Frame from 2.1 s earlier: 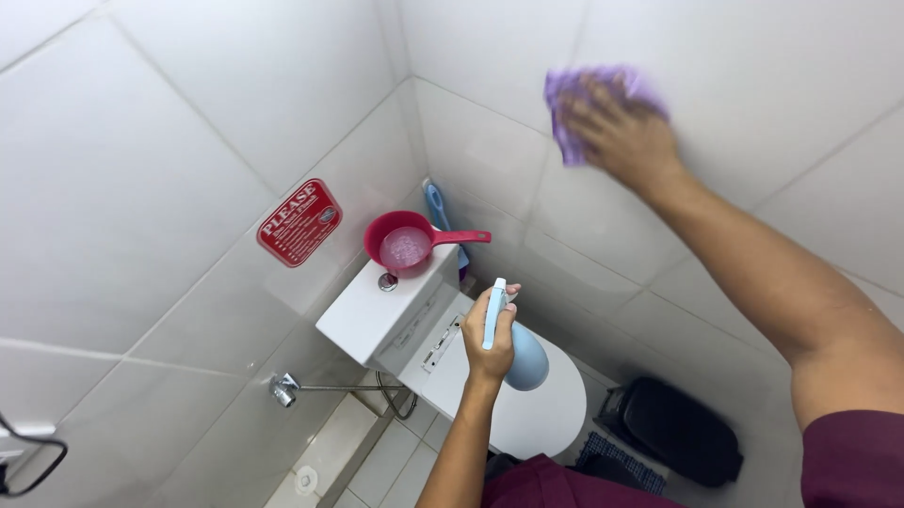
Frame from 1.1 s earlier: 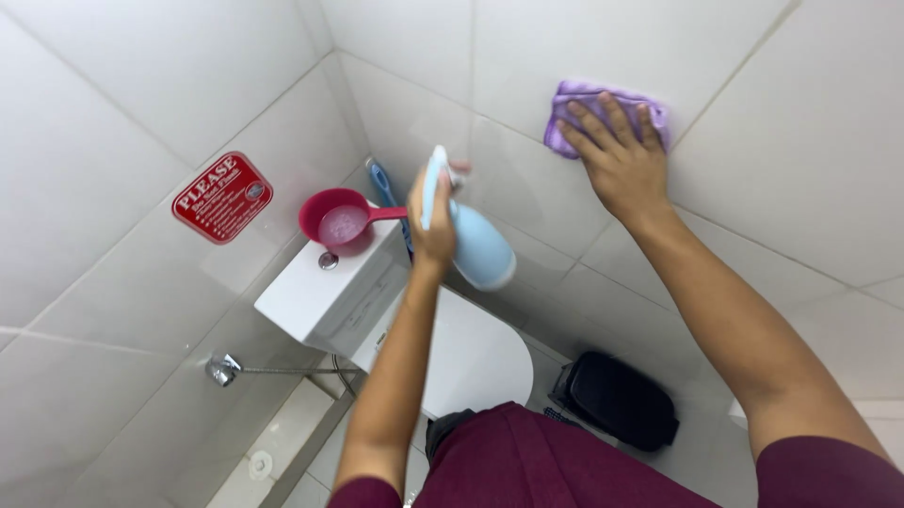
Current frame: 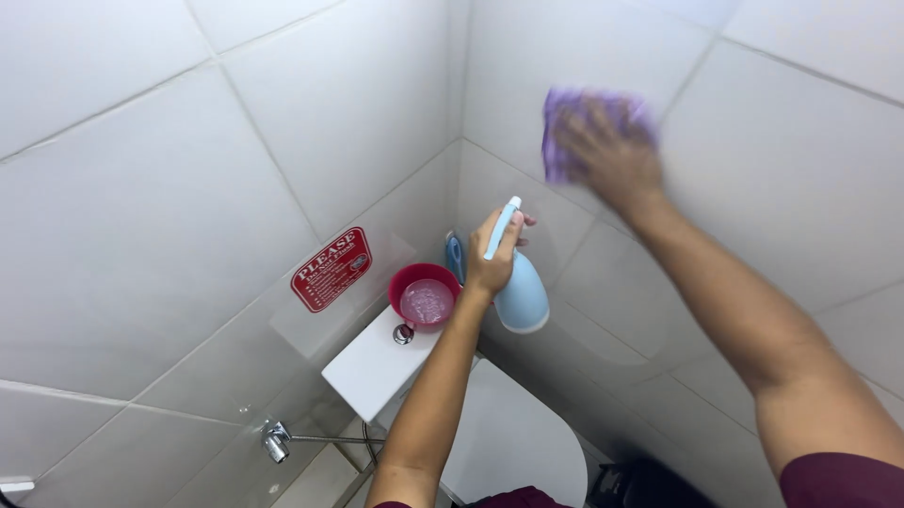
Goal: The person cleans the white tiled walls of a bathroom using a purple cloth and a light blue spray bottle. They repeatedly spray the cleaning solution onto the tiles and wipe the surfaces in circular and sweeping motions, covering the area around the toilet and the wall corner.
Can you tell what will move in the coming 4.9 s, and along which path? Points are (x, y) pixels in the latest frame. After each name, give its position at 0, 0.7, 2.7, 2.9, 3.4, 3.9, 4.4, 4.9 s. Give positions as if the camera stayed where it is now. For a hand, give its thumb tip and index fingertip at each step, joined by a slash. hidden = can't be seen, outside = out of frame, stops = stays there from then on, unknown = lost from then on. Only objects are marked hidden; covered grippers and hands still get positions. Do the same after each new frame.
purple striped cloth: (593, 130) outside (529, 72) (531, 88) (514, 85) (557, 95) (585, 181) (711, 364)
light blue spray bottle: (516, 279) (502, 280) (507, 289) (508, 305) (508, 314) (509, 317) (527, 327) (646, 397)
left hand: (516, 213)/(525, 212) (502, 226)/(510, 231) (502, 234)/(509, 238) (505, 250)/(515, 257) (504, 260)/(512, 266) (512, 264)/(520, 271) (529, 276)/(538, 278) (656, 340)/(668, 358)
right hand: (568, 175)/(555, 126) (486, 2)/outside (519, 79)/(549, 71) (515, 120)/(509, 79) (510, 106)/(505, 83) (549, 111)/(541, 81) (570, 208)/(565, 197) (760, 351)/(719, 336)

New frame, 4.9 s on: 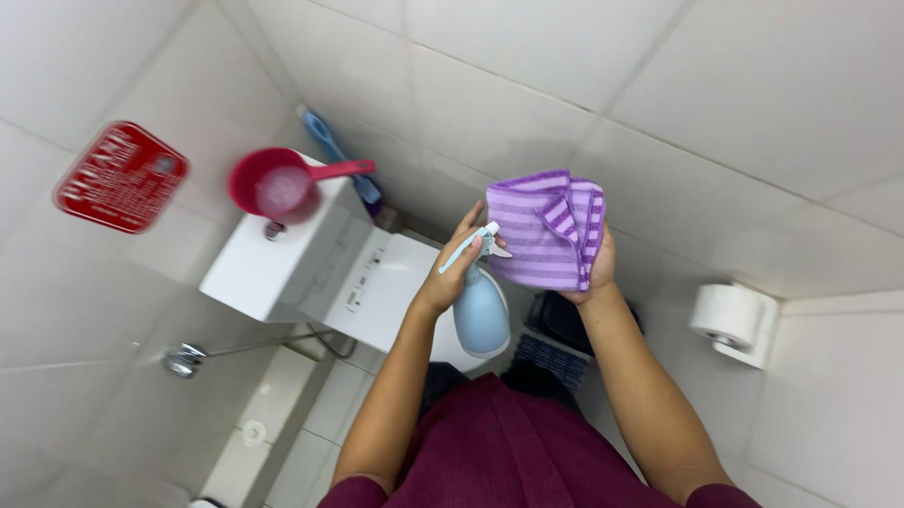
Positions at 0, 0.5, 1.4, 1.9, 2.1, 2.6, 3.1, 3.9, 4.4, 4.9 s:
purple striped cloth: (547, 231) (493, 218) (439, 262) (421, 240) (432, 216) (435, 78) (333, 81) (393, 129) (421, 104) (371, 36)
light blue spray bottle: (479, 299) (546, 285) (522, 235) (503, 232) (506, 232) (512, 253) (508, 245) (466, 197) (478, 196) (479, 208)
left hand: (479, 238)/(501, 245) (506, 220)/(528, 226) (416, 258)/(424, 246) (388, 248)/(417, 220) (385, 223)/(419, 196) (464, 86)/(445, 52) (328, 70)/(350, 67) (378, 125)/(397, 128) (387, 95)/(384, 111) (389, 32)/(363, 42)
right hand: (592, 205)/(552, 200) (562, 276)/(559, 225) (507, 205)/(499, 180) (491, 199)/(487, 187) (496, 199)/(491, 188) (510, 216)/(509, 209) (498, 214)/(491, 201) (461, 170)/(454, 150) (478, 168)/(473, 149) (477, 179)/(470, 160)

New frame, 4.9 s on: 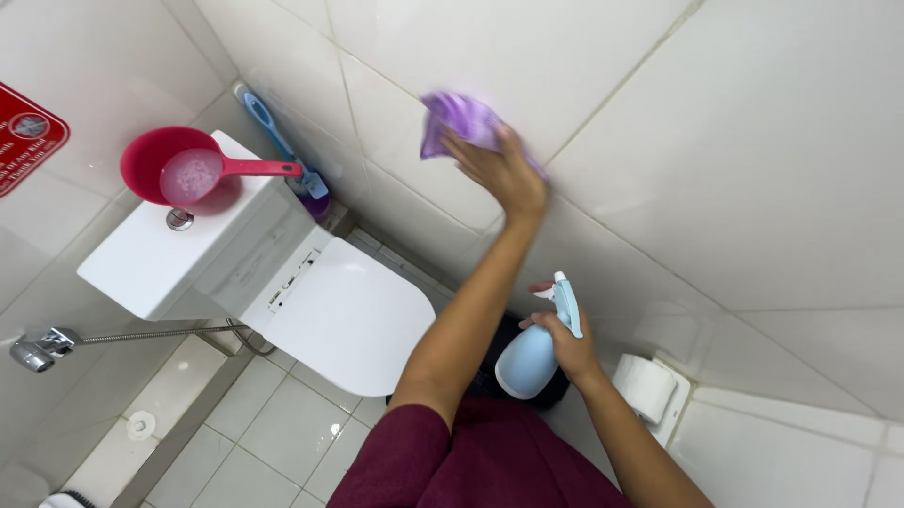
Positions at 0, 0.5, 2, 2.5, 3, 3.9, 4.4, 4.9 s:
purple striped cloth: (466, 127) (337, 77) outside outside outside (351, 114) (426, 188) (515, 294)
light blue spray bottle: (534, 350) (541, 354) (426, 232) (431, 245) (409, 259) (400, 205) (497, 296) (609, 358)
left hand: (493, 137)/(451, 124) (358, 70)/(349, 67) outside outside outside (361, 103)/(342, 105) (414, 176)/(418, 181) (493, 278)/(511, 283)
right hand: (541, 318)/(535, 288) (547, 322)/(541, 290) (423, 207)/(404, 175) (429, 222)/(407, 193) (407, 235)/(391, 206) (392, 174)/(375, 147) (501, 273)/(487, 239) (625, 332)/(617, 318)

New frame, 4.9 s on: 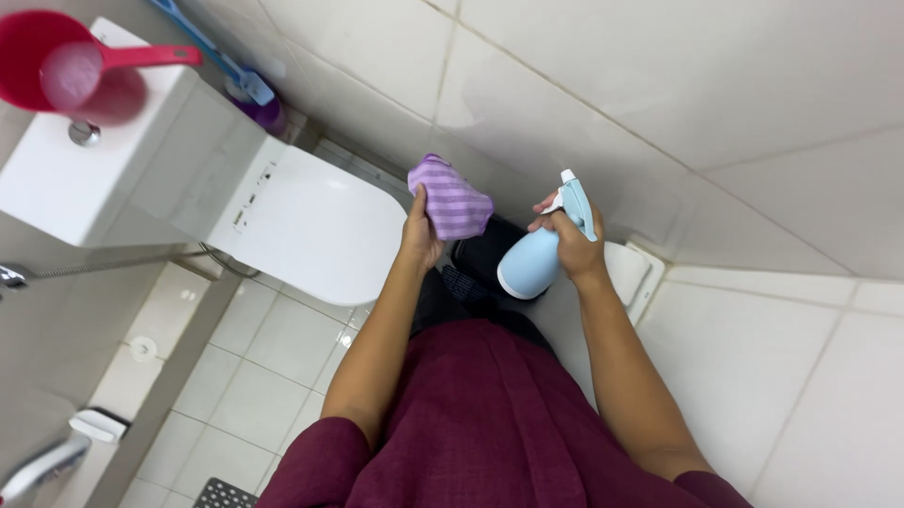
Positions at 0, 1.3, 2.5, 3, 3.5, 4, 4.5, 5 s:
purple striped cloth: (449, 198) (537, 159) (510, 134) (546, 179) (638, 213) (662, 230) (773, 205) (795, 170)
light blue spray bottle: (540, 251) (571, 274) (591, 281) (701, 242) (645, 278) (642, 249) (588, 245) (632, 267)
left hand: (420, 186)/(446, 186) (507, 140)/(522, 139) (485, 112)/(521, 110) (533, 162)/(543, 164) (644, 246)/(630, 169) (660, 258)/(666, 163) (607, 219)/(604, 168) (654, 252)/(653, 197)
right hand: (554, 221)/(545, 207) (584, 245)/(575, 226) (606, 249)/(596, 232) (760, 227)/(762, 215) (669, 242)/(675, 212) (666, 247)/(651, 220) (769, 212)/(773, 204) (790, 168)/(799, 183)

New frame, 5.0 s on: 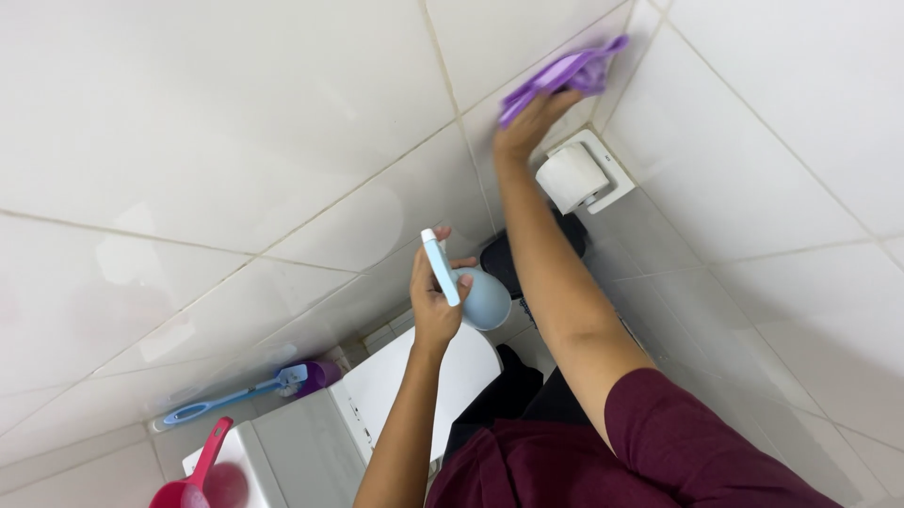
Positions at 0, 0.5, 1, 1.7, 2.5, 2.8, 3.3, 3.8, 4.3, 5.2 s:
purple striped cloth: (562, 79) (568, 87) (558, 113) (621, 53) (537, 171) (460, 328) (359, 505) outside (294, 428) (216, 253)
light blue spray bottle: (472, 291) (465, 291) (468, 300) (465, 322) (459, 351) (474, 422) (426, 497) (355, 472) (276, 348) (349, 304)
left hand: (471, 270)/(442, 229) (464, 271)/(431, 236) (471, 279)/(441, 242) (469, 304)/(438, 267) (449, 324)/(439, 290) (465, 385)/(460, 343) (384, 471)/(369, 463) outside (273, 439)/(291, 415) (213, 267)/(213, 270)
right hand: (549, 88)/(585, 77) (572, 84)/(605, 74) (549, 112)/(565, 112) (623, 50)/(623, 47) (549, 152)/(540, 155) (474, 289)/(458, 301) outside/(365, 473) (325, 476)/(307, 441) (251, 341)/(250, 333) (337, 296)/(335, 293)

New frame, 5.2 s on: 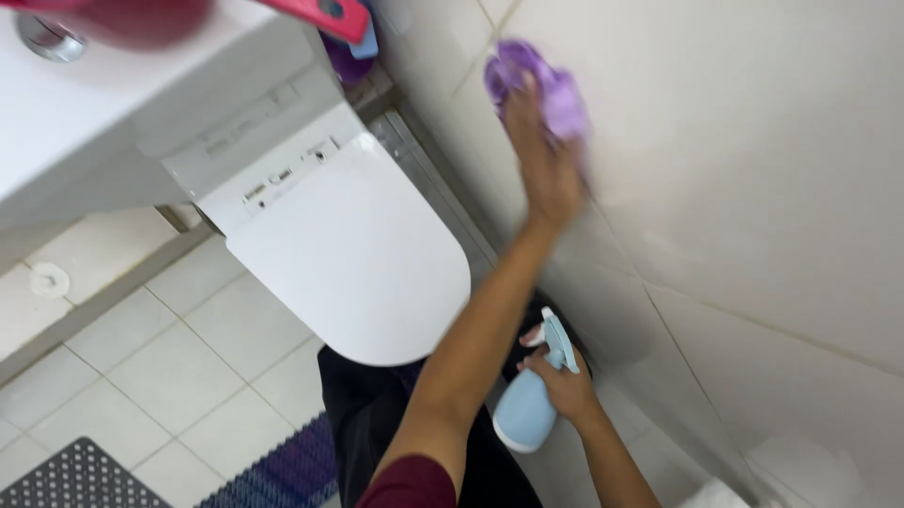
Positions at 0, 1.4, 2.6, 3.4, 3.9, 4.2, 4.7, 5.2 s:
purple striped cloth: (540, 96) (564, 200) outside outside outside (414, 98) (454, 340) (587, 302)
light blue spray bottle: (531, 395) (568, 392) (396, 207) (408, 249) (429, 273) (463, 289) (603, 377) (696, 416)
left hand: (518, 108)/(486, 79) (584, 203)/(542, 182) outside outside outside (374, 86)/(410, 85) (446, 319)/(456, 330) (587, 290)/(586, 298)
right hand: (531, 363)/(528, 345) (573, 370)/(585, 329) (393, 170)/(400, 145) (399, 215)/(394, 198) (420, 236)/(422, 232) (465, 260)/(466, 226) (638, 344)/(645, 329) (724, 389)/(721, 380)

